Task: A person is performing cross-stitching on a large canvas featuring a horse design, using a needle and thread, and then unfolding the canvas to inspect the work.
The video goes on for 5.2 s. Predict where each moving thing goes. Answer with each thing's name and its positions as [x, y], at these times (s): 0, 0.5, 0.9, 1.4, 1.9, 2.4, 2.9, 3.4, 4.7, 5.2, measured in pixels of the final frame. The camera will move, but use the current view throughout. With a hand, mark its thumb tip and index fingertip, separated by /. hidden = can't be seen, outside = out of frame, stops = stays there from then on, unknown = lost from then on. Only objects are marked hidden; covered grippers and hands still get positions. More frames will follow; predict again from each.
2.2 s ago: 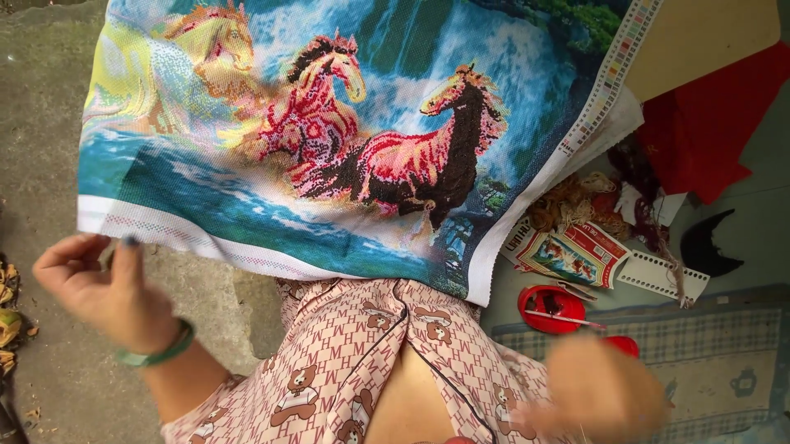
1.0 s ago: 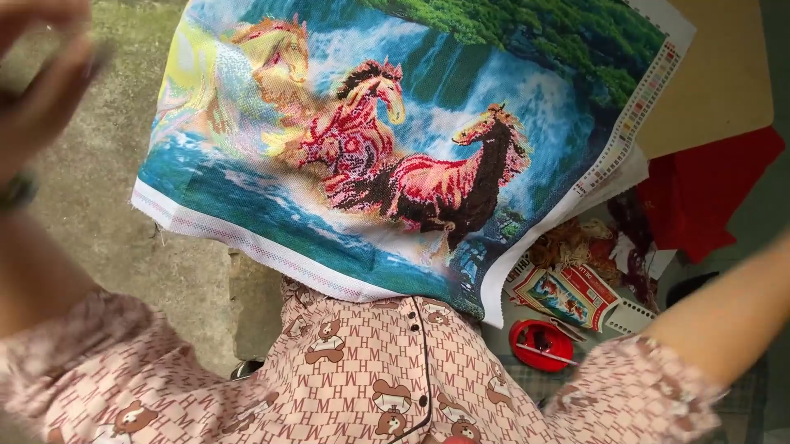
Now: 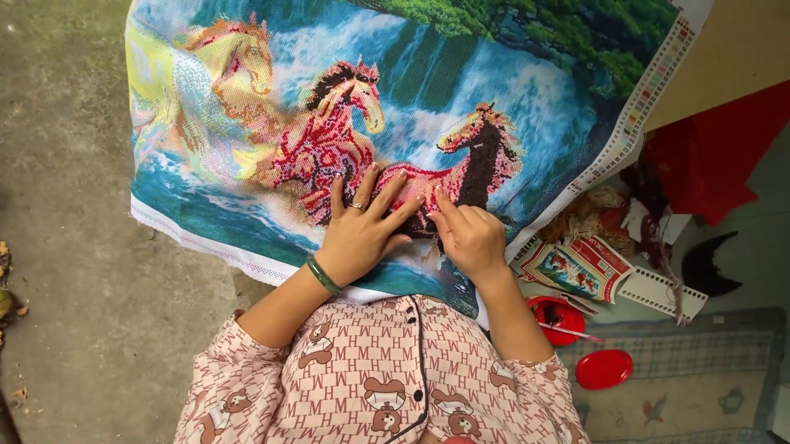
needle with dark thread: hidden hidden hidden hidden hidden hidden hidden hidden [434, 199] [370, 228]
left hand: [412, 237]/[422, 196] [414, 236]/[425, 197] [413, 234]/[427, 197] [414, 232]/[427, 197] [415, 234]/[427, 197] [401, 244]/[416, 206] [378, 266]/[384, 232] [271, 284]/[264, 276] [344, 196]/[337, 197] [379, 197]/[385, 188]
right hand: [432, 213]/[436, 189] [433, 211]/[437, 190] [434, 211]/[437, 189] [435, 211]/[437, 188] [436, 211]/[439, 188] [435, 213]/[438, 189] [434, 214]/[437, 191] [437, 210]/[440, 188] [428, 211]/[433, 191] [373, 246]/[370, 219]

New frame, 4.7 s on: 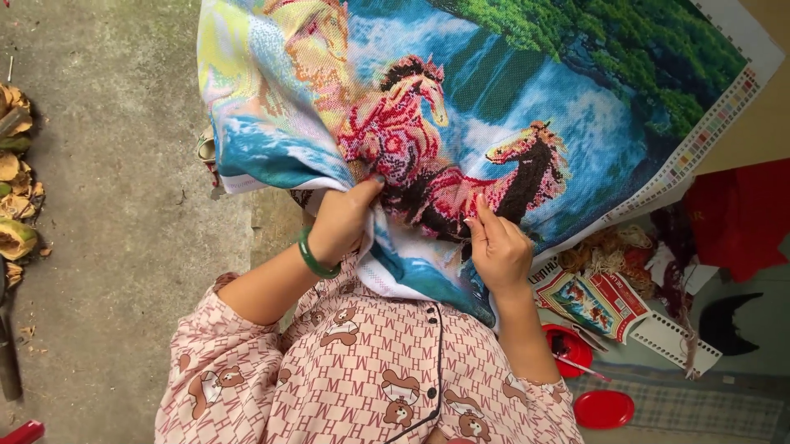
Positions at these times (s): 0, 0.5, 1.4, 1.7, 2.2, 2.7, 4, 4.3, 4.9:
horse-design cross-stitch canvas: [449, 128] [450, 130] [451, 127] [452, 129] [453, 126] [459, 124] [470, 131] stops
needle with dark thread: [475, 208] [409, 227] [480, 227] [467, 219] [469, 185] [486, 201] [488, 194] [502, 188] [500, 188]
left hand: [390, 191]/[379, 191] [424, 197]/[429, 190] [448, 191]/[448, 180] [454, 189]/[452, 180] [463, 187]/[457, 177] [472, 162]/[478, 173] [484, 181]/[487, 190] [488, 187]/[490, 187] [489, 187]/[490, 185]
right hand: [467, 219]/[476, 200] [408, 245]/[412, 217] [476, 234]/[481, 205] [474, 216]/[468, 215] [479, 193]/[472, 183] [492, 202]/[491, 198] [493, 199]/[496, 197] [510, 195]/[506, 185] [512, 195]/[504, 188]

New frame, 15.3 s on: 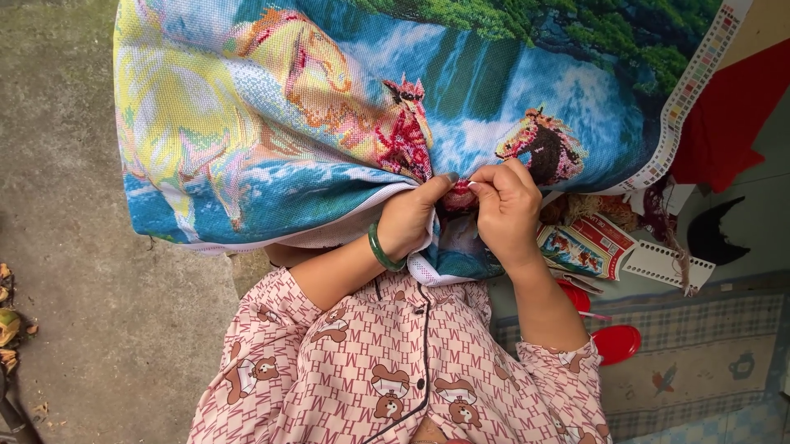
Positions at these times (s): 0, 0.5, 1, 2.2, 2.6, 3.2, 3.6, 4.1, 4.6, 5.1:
needle with dark thread: [467, 183] [467, 184] [467, 184] [429, 67] [401, 61] [392, 54] [385, 53] [378, 56] stops
right hand: [470, 177]/[471, 182] [468, 177]/[470, 184] [465, 179]/[470, 182] [434, 59]/[436, 70] [409, 53]/[410, 67] [401, 45]/[399, 59] [394, 43]/[393, 58] [386, 46]/[386, 59] [379, 50]/[381, 63] [383, 57]/[385, 67]

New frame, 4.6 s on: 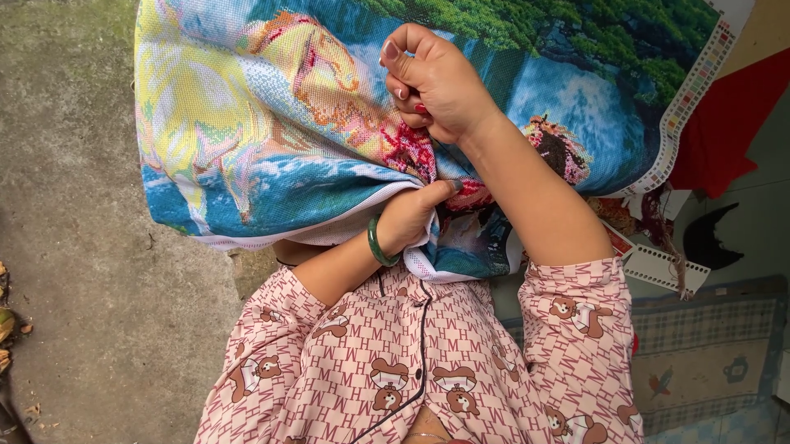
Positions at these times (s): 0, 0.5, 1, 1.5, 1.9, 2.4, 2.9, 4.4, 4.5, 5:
horse-design cross-stitch canvas: [426, 130] [426, 130] [436, 120] [438, 126] [442, 126] stops
needle with dark thread: [383, 55] [386, 59] [484, 191] [484, 209] [463, 219] [457, 207] [461, 202] stops
left hand: [452, 185]/[468, 181] [448, 181]/[462, 178] [432, 181]/[439, 170] [441, 178]/[436, 175] [452, 168]/[455, 168] [453, 170]/[456, 188] [451, 175]/[458, 187] stops
right hand: [388, 47]/[389, 60] [392, 54]/[393, 64] [494, 198]/[494, 195] [491, 206]/[490, 200] [468, 214]/[467, 208] [463, 205]/[464, 202] stops

